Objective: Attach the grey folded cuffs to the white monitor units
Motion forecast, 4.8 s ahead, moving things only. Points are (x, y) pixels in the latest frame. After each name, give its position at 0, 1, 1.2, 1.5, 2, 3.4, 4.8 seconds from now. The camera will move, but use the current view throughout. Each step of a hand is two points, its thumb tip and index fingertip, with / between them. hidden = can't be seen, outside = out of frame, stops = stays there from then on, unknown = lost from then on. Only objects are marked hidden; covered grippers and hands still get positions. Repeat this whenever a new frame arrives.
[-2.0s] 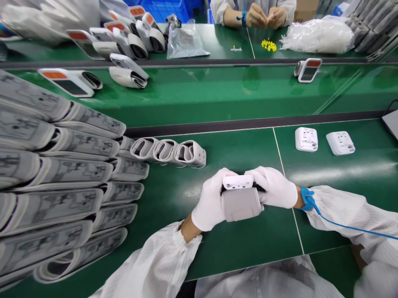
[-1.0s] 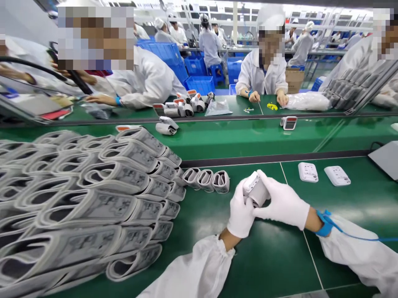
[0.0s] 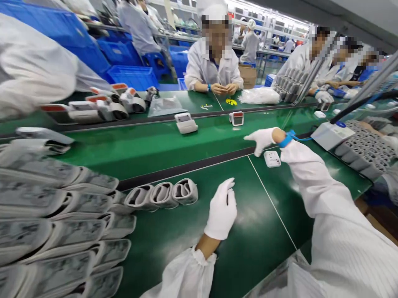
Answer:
white monitor unit: (272, 158) (143, 213) (161, 200) (182, 198) (188, 197) (227, 194) (226, 200)
grey folded cuff: (185, 191) (180, 191) (185, 190) (199, 184) (220, 170) (244, 171) (239, 197)
left hand: (229, 191)/(233, 180) (170, 200)/(143, 190) (174, 196)/(158, 186) (192, 198)/(183, 185) (197, 196)/(184, 183) (227, 189)/(210, 173) (245, 203)/(220, 178)
right hand: (248, 148)/(245, 139) (177, 205)/(175, 192) (178, 199)/(177, 195) (195, 192)/(198, 187) (217, 162)/(218, 161) (251, 158)/(234, 162) (236, 209)/(229, 182)

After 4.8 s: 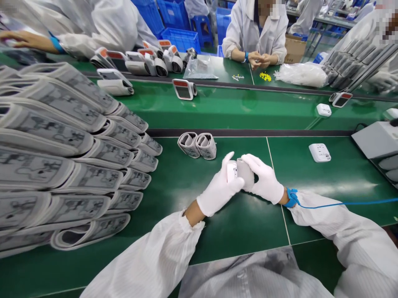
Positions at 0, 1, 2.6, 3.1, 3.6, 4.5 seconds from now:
white monitor unit: (232, 172) (244, 159) (228, 72) (216, 75) stops
grey folded cuff: (245, 174) (244, 174) (229, 81) (219, 86) stops
white monitor unit: (323, 109) (323, 109) (323, 109) (283, 125) (239, 142) hidden
grey folded cuff: (206, 146) (206, 146) (206, 146) (206, 146) (206, 146) (212, 139)
left hand: (250, 182)/(232, 151) (243, 172)/(236, 158) (246, 174)/(245, 153) (247, 174)/(247, 154) (241, 164)/(235, 148) unknown
right hand: (240, 185)/(240, 157) (244, 167)/(239, 153) (236, 82)/(243, 83) unknown

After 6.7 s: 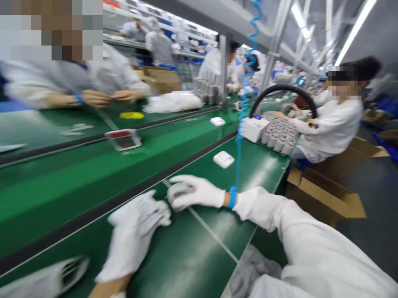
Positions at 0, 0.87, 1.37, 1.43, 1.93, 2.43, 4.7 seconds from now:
white monitor unit: (154, 217) (154, 216) (153, 221) (151, 223) (139, 228) (147, 223) (165, 206)
grey folded cuff: (179, 195) (176, 197) (173, 206) (173, 207) (170, 213) (177, 208) (184, 203)
left hand: (137, 200)/(154, 192) (153, 208)/(149, 192) (150, 199)/(169, 191) (150, 198)/(171, 190) (146, 203)/(169, 202) (127, 202)/(160, 229) (179, 215)/(161, 187)
right hand: (173, 205)/(169, 184) (169, 220)/(173, 181) (167, 235)/(164, 184) (165, 239)/(160, 189) (163, 241)/(158, 198) (166, 237)/(170, 190) (167, 234)/(173, 193)

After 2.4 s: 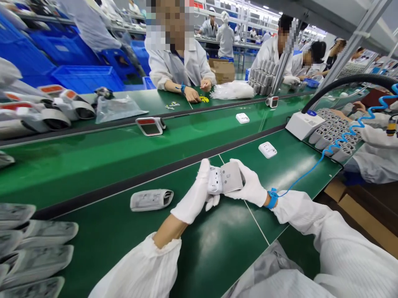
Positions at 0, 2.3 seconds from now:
white monitor unit: (215, 180) (224, 173)
left hand: (207, 160)/(220, 188) (233, 183)/(222, 156)

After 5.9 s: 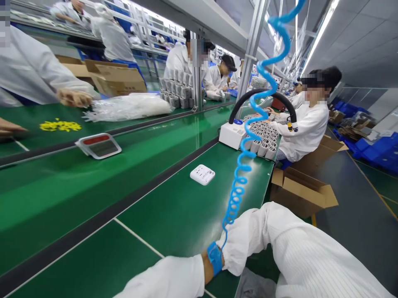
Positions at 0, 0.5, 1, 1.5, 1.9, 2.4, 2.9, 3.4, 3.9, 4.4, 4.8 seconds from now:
white monitor unit: outside outside outside outside outside (146, 260) (151, 272) (102, 252) (117, 243) (130, 255) (134, 252)
grey folded cuff: outside outside outside outside outside outside hidden (68, 293) (123, 242) (113, 256) (113, 267)

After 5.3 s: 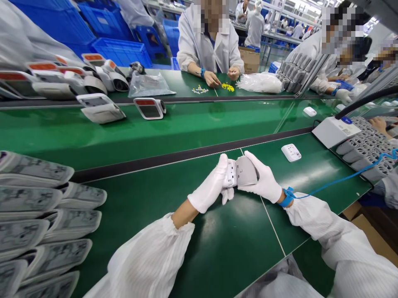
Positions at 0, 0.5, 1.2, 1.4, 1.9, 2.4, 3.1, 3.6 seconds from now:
white monitor unit: (230, 174) (230, 174) (237, 165) (237, 164) (226, 164) (221, 173) (222, 178) (176, 149)
grey folded cuff: (246, 171) (245, 174) (248, 169) (248, 168) (231, 180) (223, 191) (222, 198) (189, 155)
left hand: (226, 153)/(244, 170) (226, 154)/(241, 172) (238, 178)/(236, 152) (238, 178)/(238, 153) (229, 168)/(229, 158) (223, 171)/(227, 164) (225, 177)/(227, 170) (189, 158)/(182, 141)
right hand: (237, 188)/(244, 151) (235, 188)/(243, 154) (237, 181)/(245, 153) (238, 182)/(244, 153) (238, 169)/(233, 160) (233, 179)/(226, 167) (219, 195)/(226, 186) (189, 165)/(192, 140)

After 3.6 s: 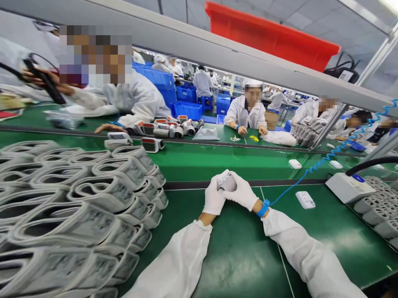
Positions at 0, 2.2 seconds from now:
white monitor unit: (223, 179) (206, 148)
grey folded cuff: (229, 185) (208, 154)
left hand: (224, 187)/(223, 174) (193, 176)/(201, 174)
right hand: (225, 192)/(229, 174) (135, 192)/(112, 185)

